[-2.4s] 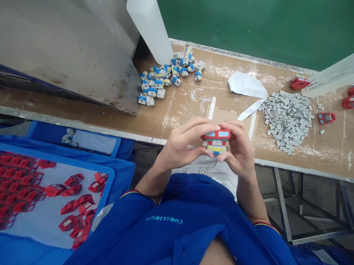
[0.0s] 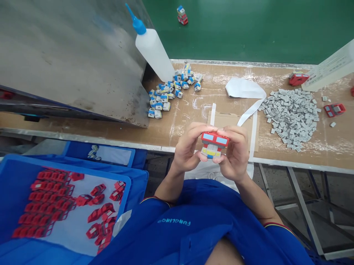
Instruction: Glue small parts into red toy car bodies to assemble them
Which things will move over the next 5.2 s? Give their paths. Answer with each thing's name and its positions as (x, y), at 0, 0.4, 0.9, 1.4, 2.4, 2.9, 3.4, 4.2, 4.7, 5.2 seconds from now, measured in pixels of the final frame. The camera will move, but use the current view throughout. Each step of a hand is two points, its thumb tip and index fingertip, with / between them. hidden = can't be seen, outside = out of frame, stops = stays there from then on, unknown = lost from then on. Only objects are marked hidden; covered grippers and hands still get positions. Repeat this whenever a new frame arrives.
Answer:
red toy body with blue, yellow and white part: (213, 145) (215, 149) (215, 153) (217, 152) (218, 150) (211, 151) (211, 149) (204, 143) (201, 141) (196, 146)
left hand: (208, 167)/(214, 129) (214, 176)/(213, 133) (214, 181)/(214, 138) (216, 180)/(214, 137) (216, 178)/(216, 136) (211, 176)/(210, 137) (210, 175)/(210, 136) (196, 165)/(204, 134) (189, 155)/(205, 131) (179, 146)/(206, 133)
right hand: (215, 159)/(217, 133) (215, 164)/(217, 137) (214, 169)/(218, 139) (217, 167)/(220, 137) (217, 165)/(220, 137) (211, 163)/(215, 136) (212, 162)/(216, 133) (201, 155)/(207, 131) (192, 155)/(208, 127) (194, 158)/(202, 135)

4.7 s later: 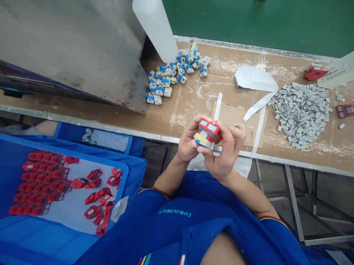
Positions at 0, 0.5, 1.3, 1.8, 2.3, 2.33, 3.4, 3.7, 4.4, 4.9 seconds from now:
red toy body with blue, yellow and white part: (208, 134) (202, 139) (219, 133) (218, 143) (223, 149) (224, 150) (215, 143) (212, 142) (210, 142) (214, 145)
left hand: (195, 149)/(211, 124) (183, 138)/(211, 126) (210, 144)/(214, 122) (213, 162)/(214, 127) (215, 160)/(219, 134) (215, 161)/(220, 135) (206, 155)/(209, 127) (206, 156)/(205, 127) (204, 157)/(204, 127) (207, 158)/(210, 129)
right hand: (197, 149)/(219, 119) (199, 152)/(213, 129) (210, 142)/(217, 128) (216, 156)/(220, 126) (227, 164)/(231, 135) (226, 164)/(231, 136) (207, 158)/(217, 129) (208, 155)/(214, 131) (205, 158)/(209, 130) (211, 158)/(218, 134)

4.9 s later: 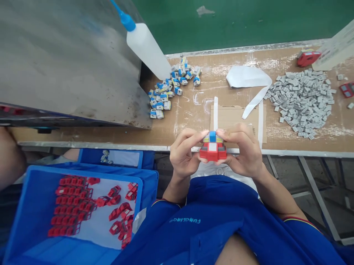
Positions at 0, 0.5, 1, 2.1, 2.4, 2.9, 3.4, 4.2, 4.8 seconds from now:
red toy body with blue, yellow and white part: (213, 147) (216, 147) (220, 144) (229, 150) (233, 164) outside outside outside outside
left hand: (209, 160)/(206, 133) (215, 162)/(212, 133) (225, 164)/(220, 132) (232, 146)/(234, 127) (249, 184)/(245, 134) outside outside (252, 201)/(246, 195) (223, 170)/(217, 176)
right hand: (212, 160)/(214, 136) (219, 162)/(219, 132) (226, 158)/(222, 128) (247, 149)/(217, 133) (255, 165)/(219, 128) (326, 115)/(294, 112) (278, 124)/(271, 120) (336, 242)/(233, 151) (265, 154)/(197, 134)

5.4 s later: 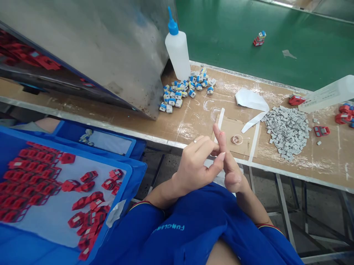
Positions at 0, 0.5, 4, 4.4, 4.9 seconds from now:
red toy car body: hidden hidden hidden (183, 142) (219, 147)
left hand: (223, 153)/(220, 158) (215, 149)/(218, 153) unknown
right hand: (231, 182)/(213, 134) (215, 176)/(222, 137) (220, 158)/(217, 158) (225, 164)/(221, 164) (248, 147)/(247, 142)

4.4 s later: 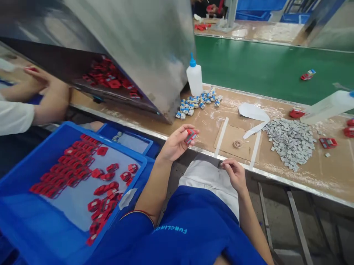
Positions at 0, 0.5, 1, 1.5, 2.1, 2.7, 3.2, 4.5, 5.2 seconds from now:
red toy car body: (190, 136) (221, 149) (227, 151) (225, 148) (224, 146) (228, 146) (229, 147) (228, 148) (228, 144)
left hand: (189, 133)/(192, 128) (226, 155)/(224, 145) (228, 158)/(235, 148) (226, 152)/(227, 145) (225, 148)/(225, 143) (228, 155)/(232, 144) (230, 155)/(233, 145) (230, 156)/(232, 146) (227, 151)/(232, 141)
right hand: (226, 163)/(223, 165) (248, 150)/(249, 146) (246, 141)/(243, 144) (247, 139)/(244, 141) (247, 140)/(244, 142) (253, 142)/(251, 143) (240, 143)/(237, 143) (237, 144)/(235, 146) (245, 141)/(243, 140)

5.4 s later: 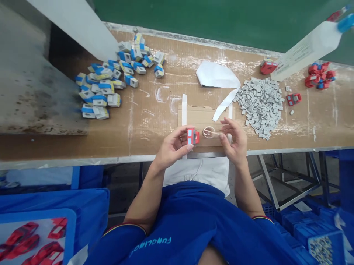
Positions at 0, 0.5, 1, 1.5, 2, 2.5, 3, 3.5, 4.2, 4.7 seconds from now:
red toy car body: (192, 137) (192, 139) (195, 143) (195, 144) (199, 147) (201, 150) (200, 150) (199, 149) (200, 151) (199, 154)
small gray plastic part: hidden hidden hidden hidden (226, 148) (206, 151) (206, 150) (204, 149) (206, 151) (204, 153)
left hand: (195, 148)/(196, 130) (197, 152)/(193, 132) (199, 156)/(197, 136) (199, 157)/(198, 135) (203, 159)/(203, 139) (203, 161)/(205, 143) (204, 161)/(205, 142) (203, 159)/(205, 141) (201, 161)/(206, 143) (201, 163)/(206, 146)
right hand: (222, 133)/(223, 120) (244, 125)/(242, 121) (243, 130)/(243, 131) (236, 139)/(232, 140) (225, 149)/(226, 149) (205, 152)/(209, 152) (204, 150)/(208, 150) (202, 148)/(205, 150) (202, 152)/(205, 152) (199, 155)/(205, 158)

